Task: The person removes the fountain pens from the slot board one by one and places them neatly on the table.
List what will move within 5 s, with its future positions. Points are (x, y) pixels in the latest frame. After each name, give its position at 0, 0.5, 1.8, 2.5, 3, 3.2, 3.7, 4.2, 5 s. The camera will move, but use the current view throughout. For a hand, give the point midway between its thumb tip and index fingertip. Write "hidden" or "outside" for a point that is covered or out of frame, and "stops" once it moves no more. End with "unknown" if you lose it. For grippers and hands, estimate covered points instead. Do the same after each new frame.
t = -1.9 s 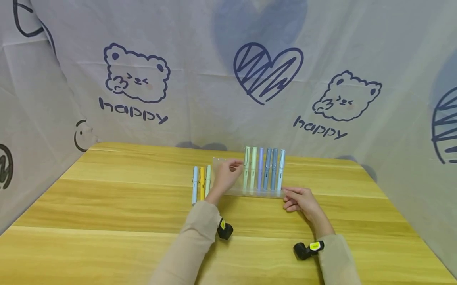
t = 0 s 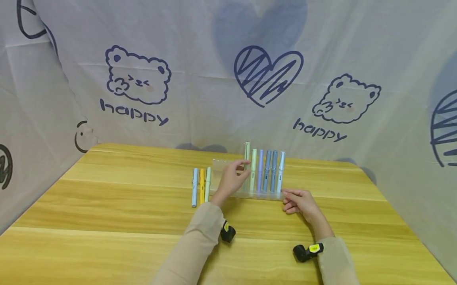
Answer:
pale mint green fountain pen: (246, 164) (243, 165) (217, 167) (203, 169) (195, 172) (191, 174) (188, 182) (188, 184) (189, 187)
left hand: (248, 165) (244, 164) (219, 165) (206, 165) (196, 167) (193, 168) (188, 173) (187, 174) (188, 181)

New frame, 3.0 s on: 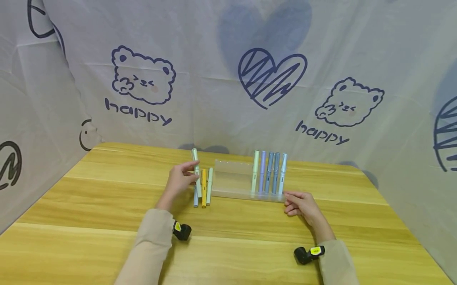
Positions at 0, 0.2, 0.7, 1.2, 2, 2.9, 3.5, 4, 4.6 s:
pale mint green fountain pen: (197, 173) (193, 175) (190, 182) (190, 184) stops
left hand: (199, 167) (195, 168) (191, 173) (189, 174) (191, 181) (194, 171) (210, 166) (227, 167) (243, 168)

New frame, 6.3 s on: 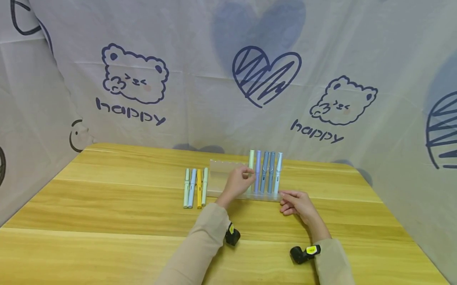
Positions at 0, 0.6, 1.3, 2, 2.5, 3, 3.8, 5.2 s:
light green fountain pen: (251, 171) (251, 171) (249, 169) (245, 166) (241, 166) (236, 167) (218, 168) (189, 167)
left hand: (253, 173) (253, 175) (251, 174) (246, 167) (242, 167) (236, 166) (220, 166) (192, 164)

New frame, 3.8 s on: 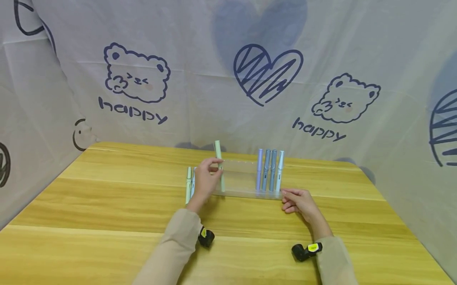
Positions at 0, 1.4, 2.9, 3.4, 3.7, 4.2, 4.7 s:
light green fountain pen: (220, 166) (190, 166) (183, 185) stops
left hand: (222, 165) (194, 163) (185, 179) (186, 181) (186, 181) (185, 176) (188, 169)

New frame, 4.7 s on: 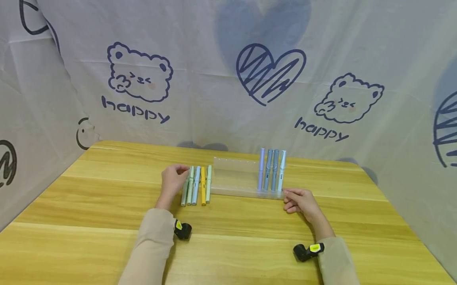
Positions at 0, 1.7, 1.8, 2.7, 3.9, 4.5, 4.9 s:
left hand: (190, 168) (231, 165) (234, 165) (245, 167) (255, 169) (259, 171) (261, 172)

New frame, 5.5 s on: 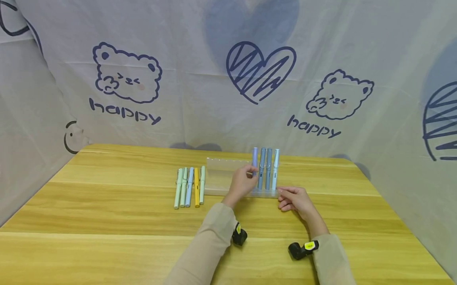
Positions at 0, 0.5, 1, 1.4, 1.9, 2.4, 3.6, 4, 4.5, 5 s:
lavender fountain pen: (255, 168) (254, 167) (252, 167) (249, 166) (243, 167) (235, 168) (199, 166) (188, 166) (179, 171) (174, 178)
left hand: (255, 172) (255, 171) (251, 169) (250, 167) (245, 169) (238, 168) (204, 163) (194, 162) (184, 166) (179, 173)

